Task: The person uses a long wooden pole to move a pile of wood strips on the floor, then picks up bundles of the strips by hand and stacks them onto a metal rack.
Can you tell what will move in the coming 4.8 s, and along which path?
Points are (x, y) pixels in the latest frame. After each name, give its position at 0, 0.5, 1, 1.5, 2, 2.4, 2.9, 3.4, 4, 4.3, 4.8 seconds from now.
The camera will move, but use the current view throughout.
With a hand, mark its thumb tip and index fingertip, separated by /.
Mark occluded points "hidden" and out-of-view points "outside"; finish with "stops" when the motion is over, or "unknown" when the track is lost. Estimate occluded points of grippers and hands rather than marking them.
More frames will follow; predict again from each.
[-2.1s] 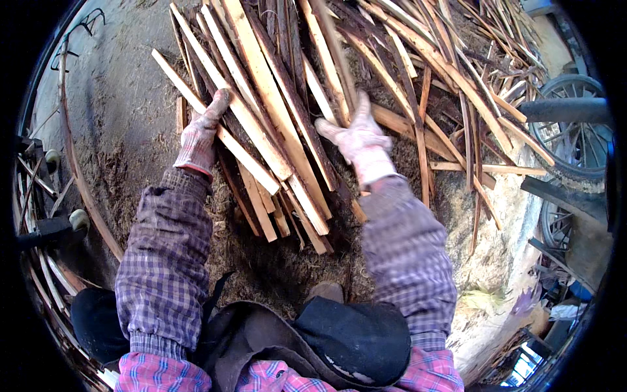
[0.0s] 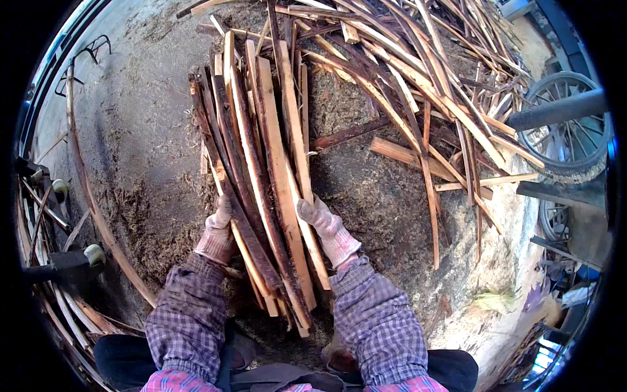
bundle of wood strips: (263, 176) (271, 212) (274, 237) (287, 256) hidden hidden hidden hidden (20, 215) hidden hidden
left hand: (218, 189)/(239, 186) (203, 220)/(219, 212) (233, 254)/(232, 243) outside/(245, 313) unknown
right hand: (298, 200)/(295, 199) (322, 204)/(309, 208) (316, 260)/(307, 261) (369, 342)/(344, 334) unknown

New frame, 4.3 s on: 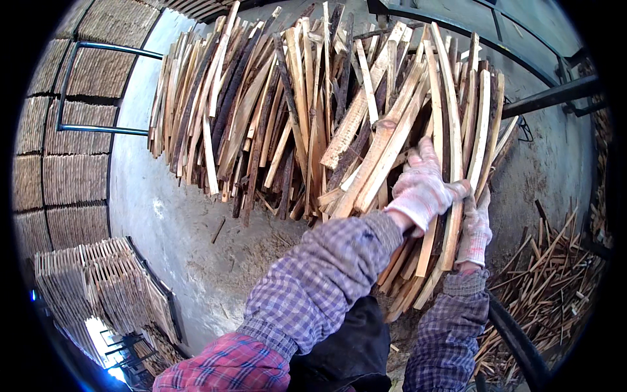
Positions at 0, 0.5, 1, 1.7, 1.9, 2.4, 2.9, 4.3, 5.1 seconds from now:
bundle of wood strips: (451, 162) (440, 171) (427, 184) (461, 296) (461, 296) hidden hidden hidden hidden
bundle of wood strips: hidden hidden hidden hidden hidden hidden (491, 315) (482, 308) (462, 316)
handful of thin pale wood strips: hidden hidden hidden hidden hidden (482, 344) (487, 335) (446, 364) outside
left hand: (461, 191)/(413, 143) (459, 167)/(436, 124) (440, 177)/(412, 127) (435, 356)/(449, 341) (444, 343)/(455, 325) (458, 335)/(456, 321) (471, 334)/(480, 320) (476, 310)/(474, 309) (439, 331)/(439, 323)
right hand: (465, 189)/(480, 182) (472, 160)/(486, 167) (419, 307)/(448, 288) outside outside (467, 350)/(477, 359) (464, 345)/(473, 353) (408, 376)/(412, 382) (429, 377)/(429, 378)

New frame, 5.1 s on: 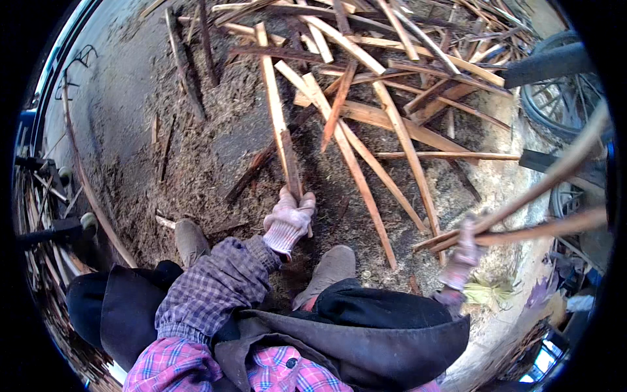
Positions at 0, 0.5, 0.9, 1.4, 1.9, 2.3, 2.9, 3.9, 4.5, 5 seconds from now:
bundle of wood strips: (279, 127) (281, 134) (275, 129) (274, 130) (265, 134) (152, 120) (232, 106) (251, 111) (251, 107) (257, 110)
handful of thin pale wood strips: (534, 201) (435, 116) (365, 141) (355, 121) (358, 116) (414, 150) (260, 49) hidden hidden hidden
wide tan wood slat: (377, 120) (377, 120) (377, 120) (377, 120) (377, 120) (377, 120) (377, 120) (366, 136) (375, 218) (568, 218)
left hand: (311, 193)/(293, 188) (311, 160)/(265, 130) (292, 160)/(262, 126) (294, 159)/(261, 119) (280, 156)/(267, 114) (114, 183)/(120, 130) (245, 108)/(238, 108) (246, 114)/(251, 116) (251, 111)/(259, 111) (262, 114)/(263, 112)
right hand: (475, 217)/(481, 212) (417, 204)/(448, 188) (356, 227)/(408, 198) (392, 216)/(409, 190) (387, 223)/(405, 197) (398, 274)/(421, 256) (275, 143)/(307, 102) (413, 199)/(431, 198) (379, 313)/(391, 304) (501, 231)/(501, 221)

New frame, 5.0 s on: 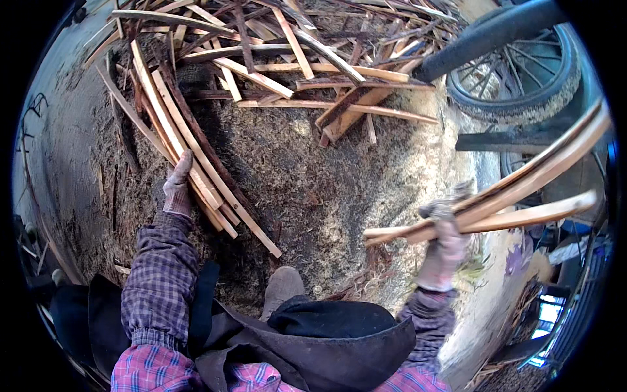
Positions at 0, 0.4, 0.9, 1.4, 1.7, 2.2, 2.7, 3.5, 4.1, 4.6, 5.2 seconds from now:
bundle of wood strips: (184, 152) (181, 150) (176, 136) (175, 133) (177, 136) (161, 156) (161, 163) (181, 159) (191, 158) (187, 162) (172, 149)
wide tan wood slat: (514, 186) (456, 131) (295, 16) (280, 8) (276, 14) (299, 65) (199, 114) (197, 133) (203, 140) (202, 135) (190, 116)
handful of narrow wood sticks: hidden hidden hidden hidden hidden hidden hidden (262, 83) (313, 146) (314, 132) (156, 148)
left hand: (188, 155)/(191, 152) (187, 153)/(192, 150) (194, 161)/(192, 154) (201, 159)/(189, 154) (199, 158)/(189, 150) (180, 184)/(172, 176) (164, 181)/(173, 180) (186, 177)/(170, 173) (178, 174)/(173, 172) (180, 174)/(174, 171) (170, 172)/(176, 167)
right hand: (440, 219)/(438, 210) (388, 186)/(397, 170) (297, 53)/(322, 33) (295, 63)/(317, 44) (305, 69)/(318, 60) (306, 167)/(331, 143) (216, 207)/(243, 167) (271, 102)/(294, 85) (351, 215)/(367, 187) (318, 225)/(326, 206) (207, 217)/(220, 182)

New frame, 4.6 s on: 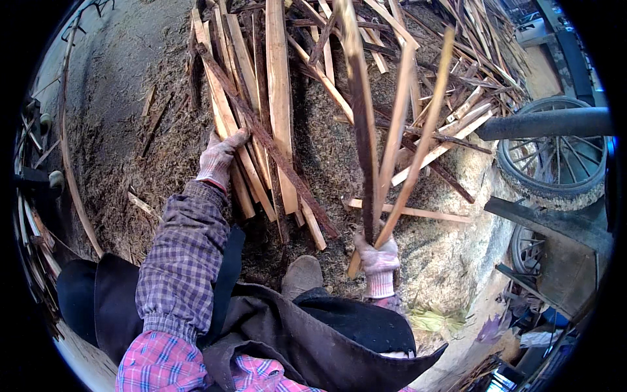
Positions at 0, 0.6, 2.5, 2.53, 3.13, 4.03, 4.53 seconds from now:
bundle of wood strips: (253, 122) (246, 103) (251, 119) (252, 118) (251, 117) (253, 116) (262, 106)
wide tan wood slat: (280, 103) (279, 80) (274, 101) (273, 99) (276, 96) hidden hidden
handful of narrow wood sticks: (387, 147) (233, 95) hidden hidden hidden hidden hidden
handful of dark and pale wood strips: hidden (441, 146) (469, 185) (442, 179) (444, 190) (289, 94) (297, 94)
left hand: (243, 131)/(233, 125) (238, 124)/(240, 122) (230, 119)/(237, 122) (230, 119)/(238, 122) (228, 118)/(235, 117) (217, 145)/(225, 143) (225, 130)/(231, 126)
right hand: (360, 231)/(371, 217) (263, 184)/(288, 156) (430, 191)/(441, 188) (422, 187)/(429, 184) (396, 208)/(399, 203) (421, 130)/(449, 150) (416, 175)/(423, 174)

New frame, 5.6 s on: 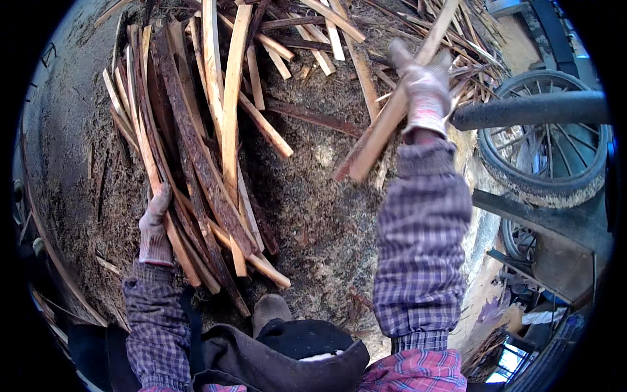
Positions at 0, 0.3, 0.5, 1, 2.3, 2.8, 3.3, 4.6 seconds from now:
bundle of wood strips: (191, 157) (188, 152) (184, 160) (179, 162) (194, 166) (195, 159) (194, 163) hidden
pair of pale and bark-covered strips: (196, 152) (194, 151) (189, 153) (177, 161) hidden hidden hidden hidden
tapered wood slat with thin strips: (402, 98) (380, 81) (377, 93) (373, 100) (367, 203) (454, 228) (395, 93) hidden
dark bark strip: hidden hidden hidden hidden (412, 174) (412, 174) hidden (296, 124)
left hand: (162, 191)/(172, 182) (158, 201)/(170, 194) (149, 208)/(163, 193) (142, 208)/(156, 202) (168, 179)/(177, 169) (164, 172)/(170, 164) (169, 175)/(176, 164) unknown
right hand: (384, 56)/(428, 72) (354, 105)/(402, 104) (361, 102)/(405, 94) (371, 97)/(399, 98) (353, 232)/(376, 200) (403, 315)/(405, 284) (361, 114)/(358, 39) (347, 132)/(348, 119)

